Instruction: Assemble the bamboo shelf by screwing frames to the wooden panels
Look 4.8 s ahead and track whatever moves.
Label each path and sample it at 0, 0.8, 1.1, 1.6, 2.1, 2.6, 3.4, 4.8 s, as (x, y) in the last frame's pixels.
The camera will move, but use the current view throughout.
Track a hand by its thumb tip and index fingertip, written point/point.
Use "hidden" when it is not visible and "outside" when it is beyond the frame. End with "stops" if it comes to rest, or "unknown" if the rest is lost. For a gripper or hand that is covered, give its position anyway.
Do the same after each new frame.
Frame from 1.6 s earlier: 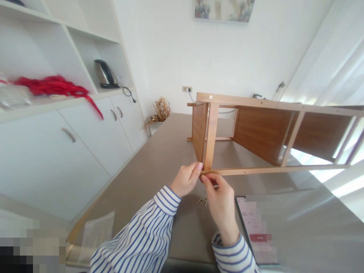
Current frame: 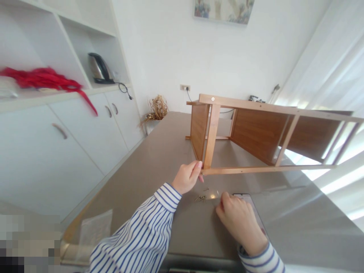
silver hex key: (218, 194) (210, 186) (208, 184) (207, 183) (209, 186) (206, 182) (205, 186) (207, 187)
right hand: (225, 204)/(224, 207) (217, 194)/(212, 193) (215, 191)/(211, 192) (213, 190)/(209, 191) (207, 186)/(204, 183) (209, 192)/(205, 184) (206, 195)/(200, 183) (212, 196)/(206, 190)

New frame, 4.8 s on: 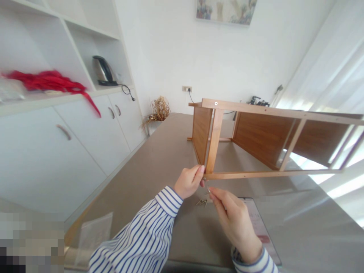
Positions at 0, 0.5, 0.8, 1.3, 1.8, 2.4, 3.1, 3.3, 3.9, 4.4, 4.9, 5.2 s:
right hand: (214, 200)/(208, 193) (214, 199)/(209, 194) (210, 199)/(204, 195) (209, 199)/(205, 195) (209, 198)/(206, 192) (212, 200)/(208, 192) (207, 199)/(202, 194) (207, 202)/(202, 190) (210, 197)/(205, 194) stops

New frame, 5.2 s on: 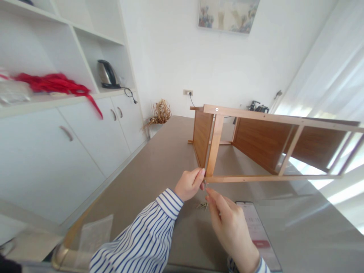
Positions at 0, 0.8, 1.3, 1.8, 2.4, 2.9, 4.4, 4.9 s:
right hand: (212, 203)/(207, 193) (202, 201)/(204, 197) (211, 195)/(208, 191) (213, 201)/(208, 197) (207, 201)/(205, 191) (206, 202)/(204, 193) (209, 200)/(206, 196) (208, 197)/(207, 205)

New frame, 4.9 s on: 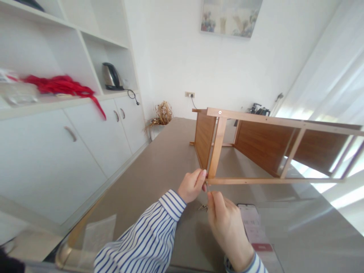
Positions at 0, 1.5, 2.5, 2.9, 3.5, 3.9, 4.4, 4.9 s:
right hand: (210, 199)/(209, 207) (208, 202)/(204, 192) (209, 200)/(212, 209) (211, 199)/(214, 209) (211, 196)/(212, 207) stops

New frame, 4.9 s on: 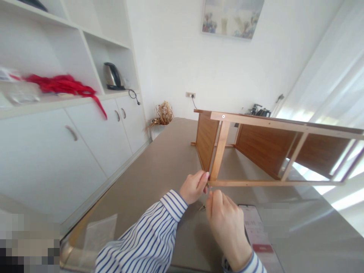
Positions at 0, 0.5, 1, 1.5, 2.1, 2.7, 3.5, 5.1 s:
bamboo shelf: (264, 150) (265, 150) (264, 151) (267, 153) (264, 154) (259, 152) (256, 152) (244, 148)
silver hex key: (209, 190) (208, 190) (205, 205) (214, 218) (221, 221) (220, 224) stops
left hand: (207, 175)/(208, 183) (207, 175)/(208, 182) (207, 174)/(207, 182) (210, 185)/(206, 181) (202, 180)/(197, 178) (199, 179)/(194, 176) (200, 166)/(194, 160) (251, 172)/(238, 157)
right hand: (212, 195)/(214, 206) (212, 196)/(215, 208) (212, 206)/(214, 218) (220, 222)/(222, 234) (228, 229)/(229, 238) (262, 221)/(256, 217) unknown

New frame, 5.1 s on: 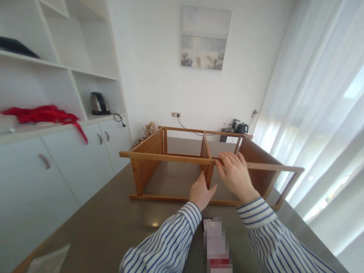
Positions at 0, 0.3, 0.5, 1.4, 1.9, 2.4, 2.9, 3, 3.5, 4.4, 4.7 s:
small metal screw: (177, 217) (177, 217) (177, 217) (177, 217) (177, 217) (179, 215) (194, 205) (199, 199) (227, 161) (221, 155) (222, 155)
left hand: (214, 186)/(205, 172) (209, 186)/(204, 173) (209, 186)/(204, 174) (174, 221)/(174, 217) (170, 232)/(170, 227) (169, 225)/(171, 225) (179, 208)/(180, 203) (186, 196)/(187, 192) (207, 172)/(204, 168) (208, 174)/(209, 168) (208, 173)/(209, 167)
right hand: (220, 164)/(219, 157) (218, 164)/(216, 161) (219, 164)/(217, 161) (221, 175)/(221, 163) (187, 221)/(185, 221) (181, 215)/(181, 216) (197, 209)/(194, 211) (203, 204)/(199, 203) (230, 167)/(227, 163) (225, 158)/(221, 156) (226, 158)/(222, 156)

